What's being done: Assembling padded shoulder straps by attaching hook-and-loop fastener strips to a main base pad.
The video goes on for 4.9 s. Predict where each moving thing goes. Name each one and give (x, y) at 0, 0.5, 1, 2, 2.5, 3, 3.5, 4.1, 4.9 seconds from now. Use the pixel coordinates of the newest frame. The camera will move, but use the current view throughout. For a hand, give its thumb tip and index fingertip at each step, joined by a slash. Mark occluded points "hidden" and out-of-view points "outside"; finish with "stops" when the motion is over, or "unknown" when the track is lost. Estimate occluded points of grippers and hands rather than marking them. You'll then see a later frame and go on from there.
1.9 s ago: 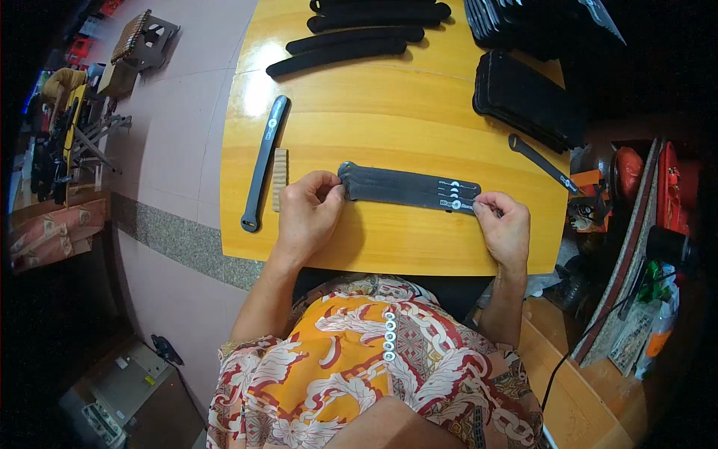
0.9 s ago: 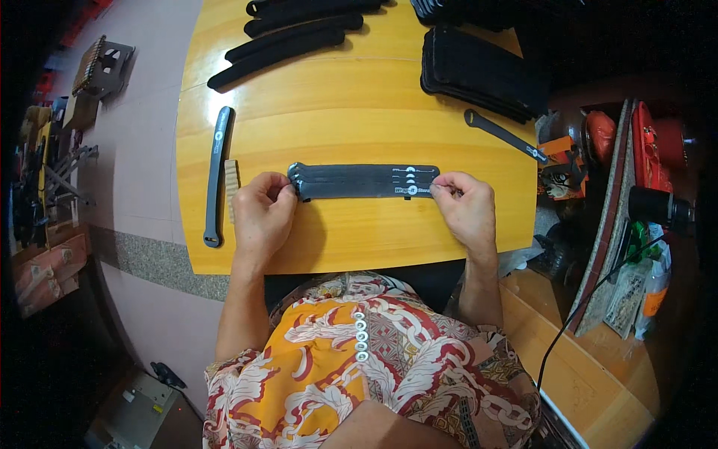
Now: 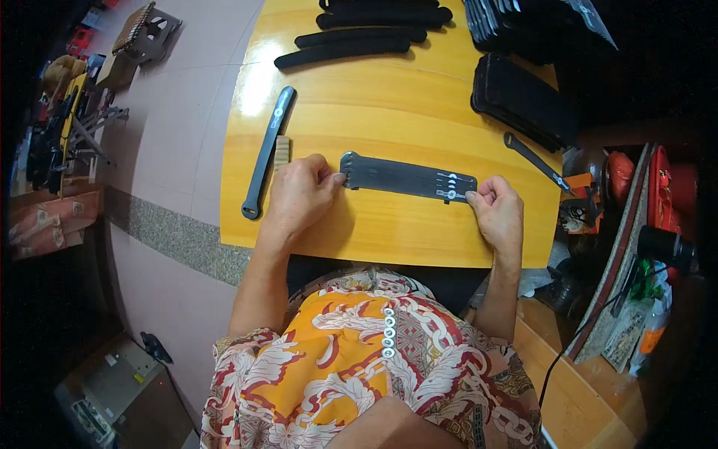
black hook-and-loop strap with white logo: (538, 163) (526, 154) (413, 245) (404, 196) (405, 194) (407, 194) (409, 191) (401, 197) (401, 197)
stack of black hook-and-loop straps: (266, 150) (266, 150) (266, 150) (266, 150) (266, 150) (266, 150) (266, 150) (266, 150) (272, 166)
left hand: (337, 178)/(324, 178) (341, 198)/(329, 196) (376, 236)/(375, 227) (337, 180)/(335, 180) (333, 179)/(330, 177) (336, 179)/(333, 179) (338, 178)/(329, 174) (318, 175)/(311, 159) (252, 198)/(269, 195)
right hand: (472, 194)/(483, 196) (528, 158)/(532, 153) (421, 247)/(423, 240) (471, 203)/(471, 202) (469, 200)/(469, 200) (469, 199)/(471, 201) (471, 196)/(482, 191) (420, 190)/(427, 181) (301, 155)/(295, 151)

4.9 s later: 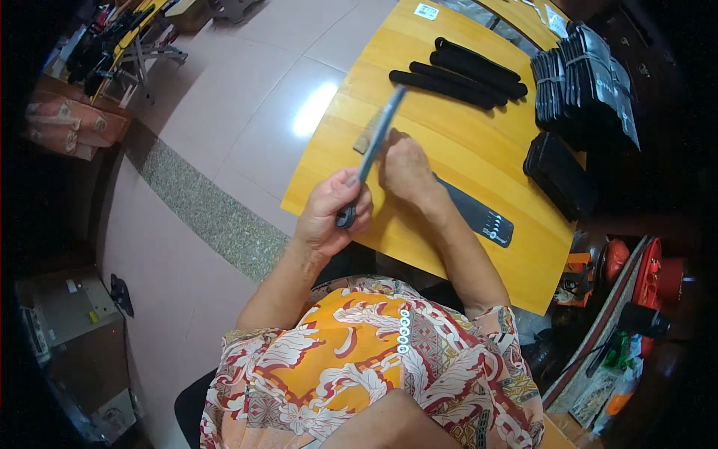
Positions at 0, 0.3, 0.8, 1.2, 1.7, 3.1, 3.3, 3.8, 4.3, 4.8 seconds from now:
stack of black hook-and-loop straps: (370, 155) (390, 164) (416, 175) (423, 176) (426, 182) (434, 179) (443, 193) (444, 184) stops
left hand: (350, 174)/(360, 179) (376, 176)/(389, 180) (411, 191)/(413, 188) (419, 204)/(416, 193) (420, 204)/(420, 196) (423, 193)/(425, 196) (428, 209)/(432, 208) (429, 199)/(431, 201) (428, 196)/(430, 204) (427, 203)/(426, 210)
right hand: (382, 159)/(377, 153) (425, 213)/(420, 200) (415, 243)/(413, 236) (415, 246)/(416, 238) (422, 248)/(419, 240) (430, 234)/(432, 229) (422, 246)/(427, 245) (423, 233)/(429, 231) (428, 236)/(427, 232) (428, 237)/(432, 235)

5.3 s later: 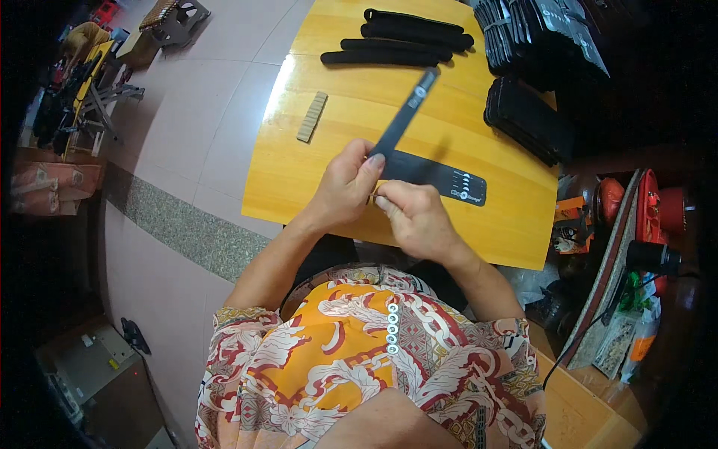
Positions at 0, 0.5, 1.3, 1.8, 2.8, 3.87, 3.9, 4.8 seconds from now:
stack of black hook-and-loop straps: (392, 137) (395, 148) (370, 121) (369, 127) (403, 136) (375, 143) (390, 158) (422, 182)
left hand: (381, 161)/(379, 163) (381, 163)/(385, 166) (367, 142)/(372, 148) (367, 144)/(373, 146) (385, 175)/(378, 152) (371, 152)/(368, 126) (372, 154)/(371, 126) (408, 184)/(428, 179)
right hand: (383, 202)/(387, 205) (393, 205)/(390, 203) (376, 211)/(378, 210) (391, 211)/(389, 189) (392, 171)/(389, 156) (408, 112)/(405, 103) (417, 101)/(415, 94) (446, 192)/(450, 189)

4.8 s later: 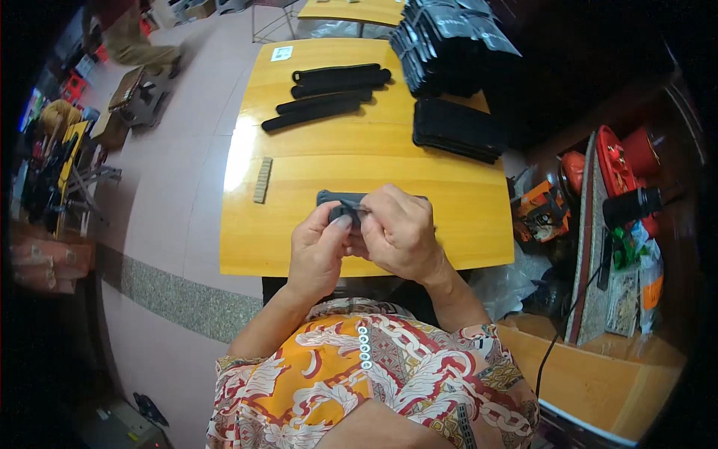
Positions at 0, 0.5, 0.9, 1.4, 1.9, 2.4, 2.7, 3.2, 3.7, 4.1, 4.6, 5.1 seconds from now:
stack of black hook-and-loop straps: (350, 213) (324, 181) (316, 180) (354, 185) (291, 185) (296, 187) (300, 189) (300, 192) (300, 182) (301, 197) (291, 179) (310, 186)
left hand: (339, 218)/(355, 209) (266, 227)/(277, 209) (269, 229)/(276, 211) (316, 234)/(327, 217) (297, 238)/(311, 229) (305, 240)/(315, 229) (309, 234)/(318, 225) (314, 234)/(319, 226) (318, 235)/(322, 228) (312, 217)/(324, 223) (311, 210)/(318, 216) (311, 204)/(322, 213)
right hand: (370, 215)/(372, 212) (586, 185)/(586, 186) (454, 176)/(455, 176) (361, 177)/(358, 181) (338, 236)/(334, 231) (331, 244)/(328, 239) (335, 245)/(331, 237) (335, 248)/(330, 242) (333, 239)/(327, 236) (332, 242)/(327, 234) (325, 253)/(328, 251) (328, 238)/(311, 215)

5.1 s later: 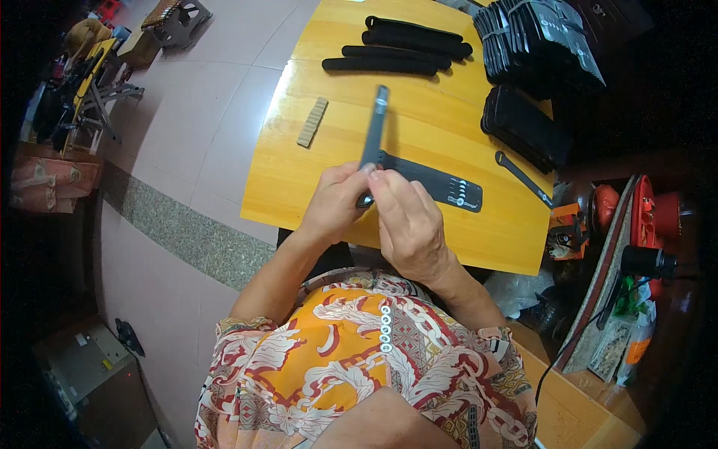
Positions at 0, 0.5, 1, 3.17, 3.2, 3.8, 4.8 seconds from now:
stack of black hook-and-loop straps: (372, 143) (381, 140) (381, 135) (371, 162) (368, 154) (334, 148) (372, 160)
black hook-and-loop strap with white logo: hidden hidden hidden (613, 256) (602, 250) (528, 201) (523, 200)
left hand: (369, 163)/(378, 176) (373, 188)/(371, 170) (355, 169)/(349, 150) (333, 205)/(346, 201) (329, 200)/(341, 196) (321, 179)/(325, 183) (359, 191)/(368, 186)
right hand: (384, 207)/(375, 179) (382, 188)/(373, 169) (367, 171)/(362, 155) (612, 255)/(612, 255) (602, 251)/(603, 250) (502, 198)/(511, 186) (377, 218)/(376, 212)

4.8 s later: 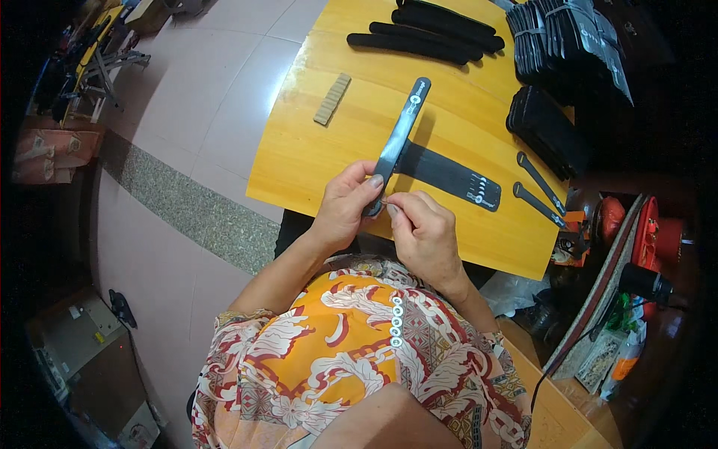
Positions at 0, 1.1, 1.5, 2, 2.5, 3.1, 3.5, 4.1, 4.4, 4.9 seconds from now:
stack of black hook-and-loop straps: (394, 146) (409, 164) (416, 162) (403, 149) (414, 165) (409, 154) (409, 153) (380, 131) (387, 134) (394, 139)
left hand: (377, 178)/(387, 173) (380, 191)/(388, 193) (388, 196)/(393, 189) (378, 179)/(386, 181) (383, 188)/(389, 192) (381, 185)/(386, 185) (383, 182)/(387, 185) (369, 152)/(375, 151) (370, 157)/(377, 158) (375, 161)/(381, 164)
right hand: (395, 209)/(393, 203) (385, 216)/(385, 229) (385, 215)/(385, 227) (399, 210)/(398, 208) (390, 215)/(392, 213) (385, 214)/(390, 220) (385, 214)/(388, 219) (379, 224)/(383, 223) (385, 213)/(393, 217) (393, 214)/(401, 217)

